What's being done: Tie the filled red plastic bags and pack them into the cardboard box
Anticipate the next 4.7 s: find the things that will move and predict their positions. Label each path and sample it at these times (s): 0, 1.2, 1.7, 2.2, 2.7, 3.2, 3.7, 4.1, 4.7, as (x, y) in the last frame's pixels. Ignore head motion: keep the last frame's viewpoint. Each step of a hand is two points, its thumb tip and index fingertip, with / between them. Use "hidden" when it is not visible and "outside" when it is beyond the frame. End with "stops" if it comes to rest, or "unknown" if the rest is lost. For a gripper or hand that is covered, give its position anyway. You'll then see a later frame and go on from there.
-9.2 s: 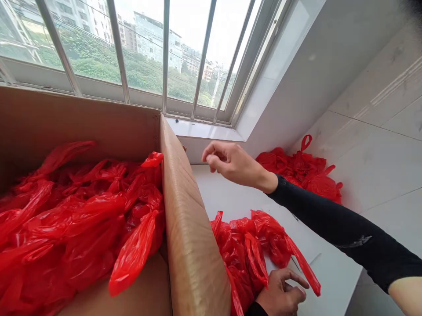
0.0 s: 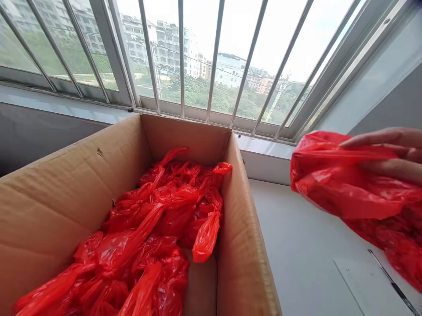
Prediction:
small filled red plastic bag: hidden outside outside outside (355, 303) (370, 311) (382, 311) (380, 305) (376, 299)

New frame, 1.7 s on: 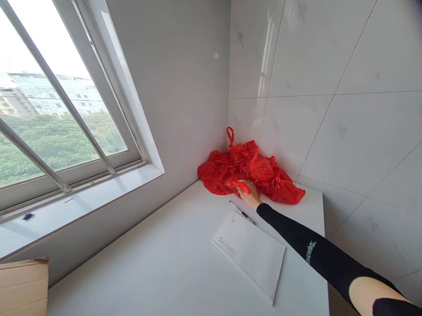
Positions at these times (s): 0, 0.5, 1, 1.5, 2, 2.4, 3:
small filled red plastic bag: (243, 187) (240, 216) outside outside outside (229, 315) (225, 313)
right hand: (236, 184)/(238, 180) (238, 206)/(232, 196) outside/(207, 312) (231, 306)/outside (230, 301)/(223, 314) (232, 297)/(223, 295) (249, 292)/(256, 294)

